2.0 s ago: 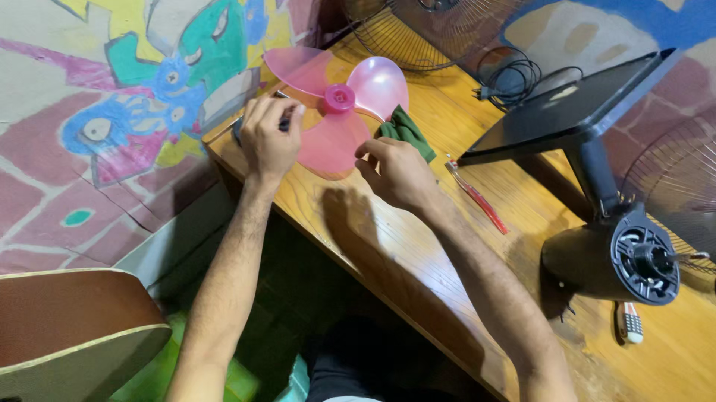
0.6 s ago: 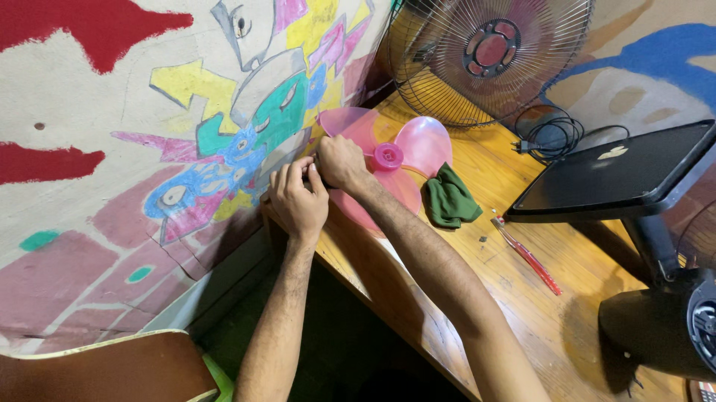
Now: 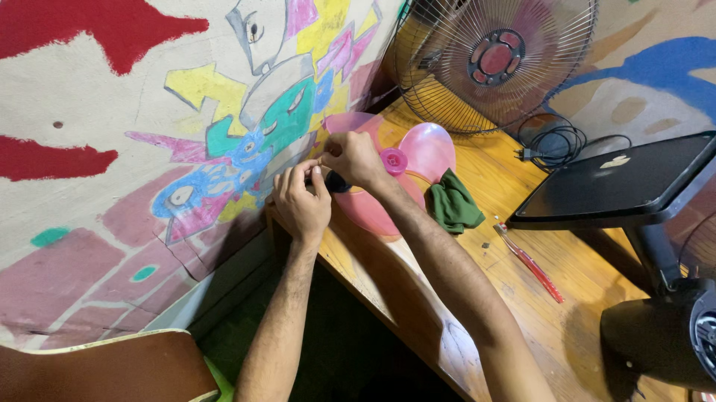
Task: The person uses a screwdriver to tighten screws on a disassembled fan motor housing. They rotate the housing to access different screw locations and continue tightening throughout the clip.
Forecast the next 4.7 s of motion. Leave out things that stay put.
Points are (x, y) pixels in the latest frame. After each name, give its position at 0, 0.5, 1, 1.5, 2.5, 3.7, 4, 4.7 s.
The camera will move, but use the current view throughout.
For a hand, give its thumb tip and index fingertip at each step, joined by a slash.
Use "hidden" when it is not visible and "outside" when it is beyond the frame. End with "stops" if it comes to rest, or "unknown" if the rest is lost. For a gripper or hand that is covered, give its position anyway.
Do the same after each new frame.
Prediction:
black fan body with motor housing and base: (660, 266) (660, 266) (660, 266) (660, 266) (636, 272) (622, 242) (625, 239) (617, 236)
small metal screw: (319, 162) (325, 161) (340, 164) (424, 190) (678, 298) (664, 293) (665, 281) (641, 280)
left hand: (316, 168)/(314, 163) (323, 166)/(322, 160) (345, 171)/(338, 168) (425, 193)/(417, 189) (598, 374)/(621, 308) (613, 329)/(622, 280) (622, 326)/(635, 276) (618, 323)/(632, 267)
right hand: (324, 158)/(327, 150) (331, 162)/(325, 160) (348, 169)/(342, 165) (432, 196)/(427, 186) (693, 299)/(691, 294) (702, 258)/(698, 262) (676, 280)/(675, 272) (647, 285)/(650, 277)

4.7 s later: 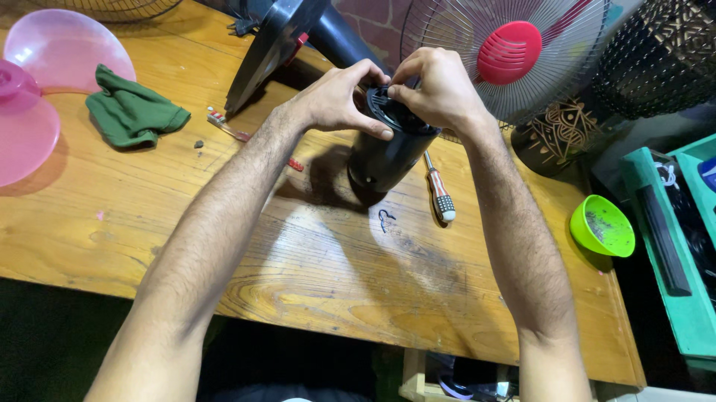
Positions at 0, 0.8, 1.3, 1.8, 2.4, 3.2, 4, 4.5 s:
black fan body with motor housing and base: (356, 54) (370, 72) (381, 73) (392, 83) (397, 88) stops
small metal screw: (388, 88) (388, 121) (406, 111) (449, 133) (444, 157) (430, 159) (428, 157) hidden
left hand: (385, 138)/(382, 81) (384, 179)/(402, 92) (391, 199)/(405, 113) (394, 215)/(412, 153) (384, 214)/(396, 153) (378, 215)/(405, 155) (391, 208)/(412, 141) (389, 210)/(412, 148)
right hand: (393, 91)/(393, 82) (391, 125)/(390, 115) (412, 117)/(412, 109) (457, 138)/(456, 128) (448, 165)/(450, 155) (433, 168)/(436, 159) (454, 159)/(461, 150) (454, 151)/(453, 141)

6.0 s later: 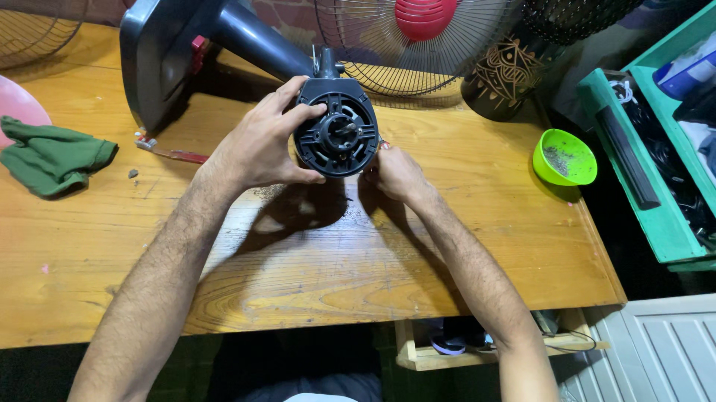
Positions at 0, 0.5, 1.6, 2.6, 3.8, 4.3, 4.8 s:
black fan body with motor housing and base: (293, 67) (285, 64) (283, 70) (278, 63) (294, 78) (302, 80) (277, 60)
screwdriver with patterned handle: (384, 146) (390, 146) (427, 131) (411, 109) (419, 133) (405, 159) (399, 147)
left hand: (318, 180)/(323, 107) (321, 177)/(321, 104) (335, 180)/(324, 103) (325, 168)/(313, 92) (329, 180)/(341, 110) (344, 189)/(353, 148) (322, 156)/(303, 99)
right hand: (368, 175)/(365, 168) (388, 154)/(398, 145) (426, 130)/(442, 120) (400, 112)/(413, 105) (424, 129)/(430, 116) (402, 161)/(407, 162) (401, 153)/(393, 142)

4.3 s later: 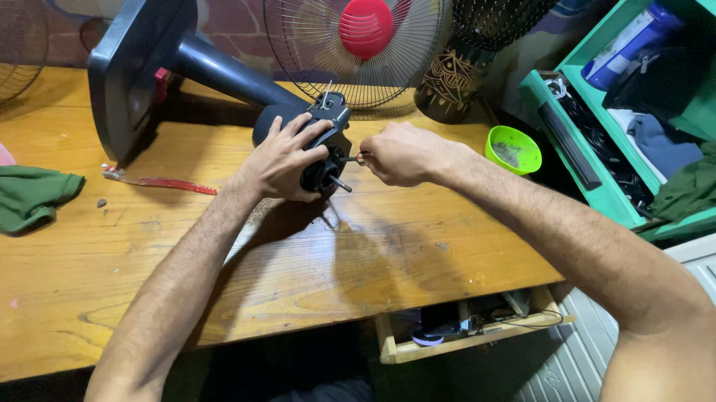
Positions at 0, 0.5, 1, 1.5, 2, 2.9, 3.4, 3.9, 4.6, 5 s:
black fan body with motor housing and base: (268, 97) (242, 80) (235, 75) (241, 84) (239, 80) (232, 72) stops
screwdriver with patterned handle: (365, 159) (308, 135) (252, 132) (296, 135) (317, 141) (276, 112) (285, 113) (265, 116) (252, 116) (329, 101)
left hand: (318, 195)/(322, 156) (293, 166)/(270, 114) (294, 162)/(264, 112) (312, 153)/(279, 98) (299, 150)/(269, 119) (283, 136)/(250, 115) (283, 138)/(244, 112) (282, 138)/(245, 112) (282, 136)/(244, 108) (284, 134)/(250, 112)
right hand: (366, 162)/(372, 164) (362, 154)/(356, 146) (347, 145)/(345, 135) (335, 135)/(344, 137) (333, 139)/(341, 144) (336, 124)/(347, 135) (328, 120)/(340, 112) (317, 112)/(333, 112) (307, 104)/(320, 109) (366, 129)/(378, 113)

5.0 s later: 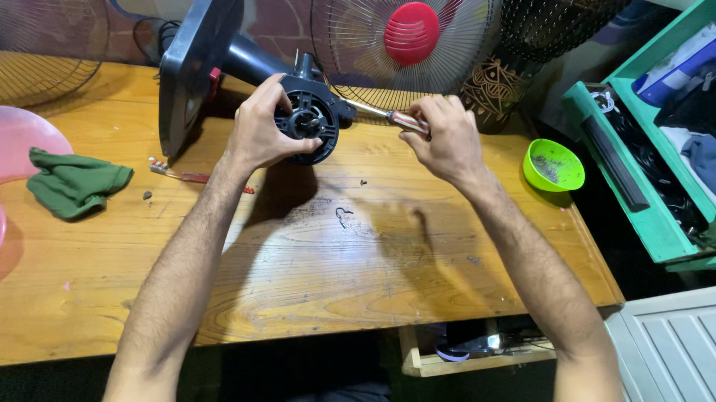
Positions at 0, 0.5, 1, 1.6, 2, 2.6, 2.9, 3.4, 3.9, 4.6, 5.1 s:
screwdriver with patterned handle: (397, 117) (370, 163) (337, 161) stops
small metal screw: (364, 182) (364, 182) (364, 182) (355, 156) (308, 122) (287, 124) (283, 126) (285, 130) (286, 129) (277, 105) hidden
left hand: (318, 136)/(286, 113) (317, 135)/(286, 110) (316, 131)/(287, 110) (319, 147)/(288, 115) (312, 152)/(293, 114) (307, 153)/(275, 77) (309, 152)/(279, 94) (310, 154)/(290, 110) (312, 153)/(287, 108) (318, 157)/(293, 111) (319, 155)/(298, 112)
right hand: (401, 135)/(415, 119) (373, 178)/(385, 170) (375, 183)/(380, 165) (361, 161)/(360, 158) (328, 127)/(326, 121) (309, 151)/(306, 130) (305, 144)/(300, 132) (307, 145)/(301, 137) (308, 144)/(302, 136) (308, 129)/(300, 115) (295, 140)/(293, 128)

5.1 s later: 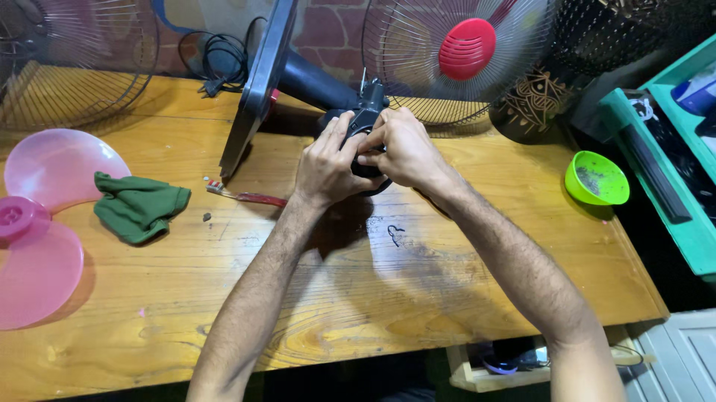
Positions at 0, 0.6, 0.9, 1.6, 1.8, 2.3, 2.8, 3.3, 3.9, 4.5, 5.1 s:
screwdriver with patterned handle: (439, 198) (439, 198) (439, 198) (439, 198) (439, 198) (439, 198) (439, 198) (429, 189) (497, 175) (459, 200) (448, 193)
left hand: (379, 173)/(362, 132) (378, 163)/(359, 129) (373, 161)/(361, 131) (368, 156)/(359, 129) (363, 150)/(360, 126) (359, 150)/(361, 127) (390, 170)/(367, 132) (391, 168)/(369, 131) (385, 163)/(362, 125) stops
right hand: (362, 160)/(359, 149) (358, 162)/(355, 155) (358, 163)/(356, 156) (358, 158)/(358, 151) (358, 159)/(360, 153) (361, 164)/(364, 159) (409, 147)/(411, 142) (429, 207)/(434, 183) (489, 180)/(493, 165) (443, 189)/(441, 167) (438, 185)/(437, 165)

